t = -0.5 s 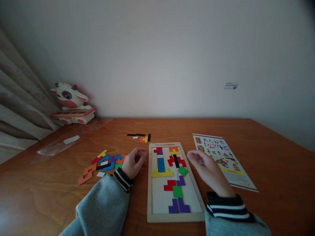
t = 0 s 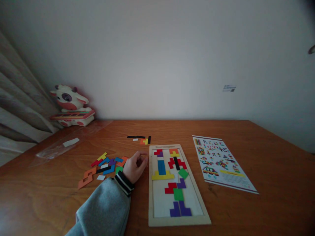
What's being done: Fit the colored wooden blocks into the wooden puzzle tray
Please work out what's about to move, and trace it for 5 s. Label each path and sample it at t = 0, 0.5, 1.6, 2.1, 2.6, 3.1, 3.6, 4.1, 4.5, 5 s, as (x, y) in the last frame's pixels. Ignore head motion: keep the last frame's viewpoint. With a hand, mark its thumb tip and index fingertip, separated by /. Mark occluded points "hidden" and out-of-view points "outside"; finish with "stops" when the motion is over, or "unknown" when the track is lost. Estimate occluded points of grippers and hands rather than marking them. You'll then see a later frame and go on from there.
yellow T-shaped block: (169, 176) (169, 176) (169, 176) (169, 176) (169, 176) (169, 176) (169, 176) (163, 177) (161, 179) (159, 178)
green square block: (184, 173) (184, 173) (184, 173) (180, 175) (178, 174) (177, 174) (177, 176) hidden hidden hidden
left hand: (148, 158)/(147, 156) (150, 161)/(149, 155) (153, 168)/(155, 159) (155, 170)/(156, 161) (147, 162)/(152, 157) (147, 160)/(147, 156) (151, 170)/(158, 163) (154, 169)/(158, 162) (153, 168)/(158, 159) (152, 166)/(157, 158)

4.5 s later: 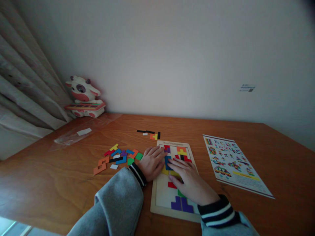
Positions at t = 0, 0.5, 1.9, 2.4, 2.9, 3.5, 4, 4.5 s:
blue L-shaped block: (168, 167) (167, 165) (165, 169) (163, 169) (163, 172) (163, 172) (161, 174) (162, 175)
blue L-shaped block: (168, 159) (167, 158) hidden (163, 161) (161, 160) hidden hidden hidden
purple L-shaped block: (177, 205) (177, 205) (177, 205) (177, 205) (177, 205) (174, 203) (171, 197) (175, 193)
yellow T-shaped block: (165, 172) (165, 172) (163, 175) (161, 179) (161, 179) (161, 191) stops
yellow T-shaped block: (173, 173) (171, 172) (171, 175) (173, 176) (173, 175) (172, 175) (165, 170) (165, 169)
green square block: (181, 193) (181, 193) (181, 193) (181, 193) (181, 191) (182, 188) (186, 190) (190, 191)
black bar block: (182, 157) (182, 157) (182, 157) (182, 157) (182, 157) (182, 157) (172, 162) (174, 165)
red T-shaped block: (177, 157) (177, 157) (177, 157) (177, 157) (177, 157) (177, 157) (170, 155) (168, 155)
red T-shaped block: (188, 159) (188, 159) (188, 159) (188, 159) (188, 159) (188, 159) (181, 163) hidden
left hand: (163, 163)/(168, 154) (163, 160)/(167, 153) (163, 172)/(166, 156) (160, 168)/(164, 159) (161, 169)/(163, 159) (165, 190)/(169, 164) (168, 187)/(170, 163) (172, 200)/(177, 175)
right hand: (170, 176)/(166, 164) (170, 176)/(166, 165) (166, 178)/(160, 164) (169, 173)/(163, 170) (168, 176)/(162, 178) (173, 194)/(170, 170) (169, 190)/(166, 172) (174, 165)/(171, 156)

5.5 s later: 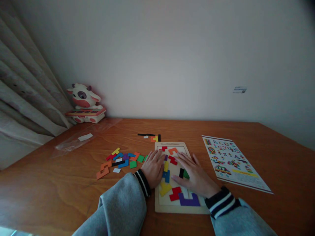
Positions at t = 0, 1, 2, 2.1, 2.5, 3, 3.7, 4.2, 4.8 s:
blue L-shaped block: (166, 174) (166, 174) (164, 171) (163, 170) (162, 171) (162, 171) (158, 169) hidden hidden
purple L-shaped block: (183, 200) (183, 200) (183, 200) (183, 200) (183, 200) (180, 192) hidden hidden hidden
yellow T-shaped block: (165, 189) (165, 189) (165, 189) (165, 189) (165, 189) (165, 189) (160, 192) (160, 193) (160, 188)
yellow T-shaped block: (166, 167) hidden (166, 157) (165, 156) (164, 158) stops
red Z-shaped block: (175, 193) (175, 193) (175, 193) (175, 193) (175, 193) (173, 193) (171, 183) (170, 182) (168, 182)
green square block: hidden (190, 185) hidden hidden hidden hidden (188, 179) stops
green square block: (186, 174) hidden (177, 160) (176, 160) (169, 160) stops
black bar block: (181, 173) (172, 169) stops
small purple block: hidden (178, 162) hidden hidden hidden hidden (183, 171) stops
red T-shaped block: (173, 160) hidden (166, 150) stops
left hand: (165, 167)/(168, 158) (166, 170)/(173, 160) (168, 176)/(169, 160) (167, 175)/(169, 159) (159, 169)/(164, 157) (158, 168)/(165, 159) (162, 173)/(166, 159) (161, 171)/(167, 160) (161, 170)/(167, 160)
right hand: (175, 172)/(174, 157) (181, 165)/(176, 161) (182, 168)/(176, 160) (183, 166)/(176, 160) (175, 180)/(165, 173) (172, 187)/(163, 184) (169, 203)/(163, 202) (168, 205)/(162, 205) (170, 198)/(164, 196)

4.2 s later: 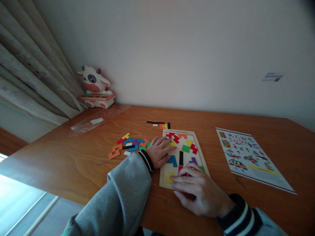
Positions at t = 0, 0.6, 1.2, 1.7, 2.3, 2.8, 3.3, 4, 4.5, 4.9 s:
blue L-shaped block: (173, 162) (173, 162) hidden hidden (173, 161) (173, 163) (174, 166) (170, 179) (165, 176) (164, 177)
blue L-shaped block: hidden hidden (176, 157) (173, 155) (171, 157) (169, 159) (169, 163) (172, 165) (170, 164) (173, 167)
yellow T-shaped block: (170, 178) (170, 173) (175, 173) (179, 170) (178, 170) hidden hidden (188, 164) (185, 164) (186, 165)
red Z-shaped block: (181, 169) (178, 168) (181, 163) (182, 166) (183, 163) (190, 157) (189, 159) stops
black bar block: (181, 158) (181, 158) (180, 150) stops
left hand: (169, 158)/(176, 148) (170, 157)/(176, 148) (169, 169)/(180, 169) (169, 182)/(192, 181) (165, 160)/(177, 157) (164, 154)/(170, 154) (166, 160)/(177, 152) (170, 175)/(177, 150) (170, 164)/(176, 150) (169, 171)/(176, 154)
right hand: (178, 189)/(172, 188) (179, 183)/(173, 181) (192, 171)/(181, 159) (212, 191)/(192, 175) (194, 189)/(182, 173) (189, 181)/(182, 170) (181, 190)/(173, 179) (180, 190)/(171, 182) (176, 191)/(168, 174) (185, 185)/(176, 173)

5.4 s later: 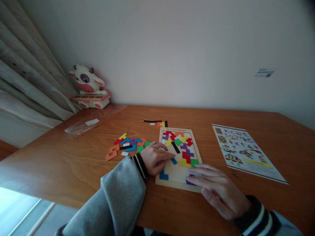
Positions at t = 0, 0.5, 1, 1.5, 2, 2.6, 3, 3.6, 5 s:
blue L-shaped block: (174, 161) (173, 153) (173, 153) (172, 152) (173, 155) (172, 157) (171, 161) (171, 161) (180, 169)
purple L-shaped block: (190, 181) (175, 171) (174, 172) (167, 172) stops
yellow T-shaped block: (184, 163) (184, 163) (184, 163) (184, 163) (182, 162) (176, 165) (179, 166) (184, 158) (184, 158)
left hand: (163, 163)/(177, 157) (169, 164)/(172, 151) (170, 165)/(171, 155) (168, 164)/(173, 154) (169, 160)/(175, 155) (171, 178)/(175, 154) (168, 164)/(174, 158) (170, 159)/(176, 153) (176, 176)/(185, 159)
right hand: (200, 190)/(187, 180) (185, 187)/(174, 174) (180, 183)/(172, 174) (177, 187)/(166, 176) (183, 176)/(179, 168) (178, 180)/(174, 168) (184, 171)/(179, 166) (182, 177)/(175, 163) (191, 188)/(177, 173)

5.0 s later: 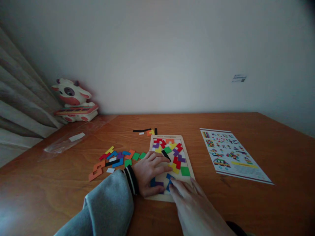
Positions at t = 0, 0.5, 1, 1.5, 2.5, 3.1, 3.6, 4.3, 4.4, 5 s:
blue L-shaped block: (169, 182) (173, 180) (176, 186) (171, 188) stops
yellow T-shaped block: (174, 168) (174, 168) (174, 168) (174, 168) (168, 168) (171, 179) (169, 182) stops
left hand: (165, 192)/(174, 170) (164, 189)/(171, 168) (164, 192)/(170, 166) (165, 201)/(170, 164) (164, 185)/(168, 173) (163, 197)/(171, 176) (163, 198)/(168, 181) (163, 197)/(170, 183) (163, 197)/(171, 184) (162, 193)/(168, 174)
right hand: (182, 202)/(168, 187) (171, 202)/(170, 184) (177, 202)/(171, 191) (175, 201)/(168, 188) (180, 182)/(166, 172) (180, 181)/(168, 174) (182, 182)/(169, 174) unknown

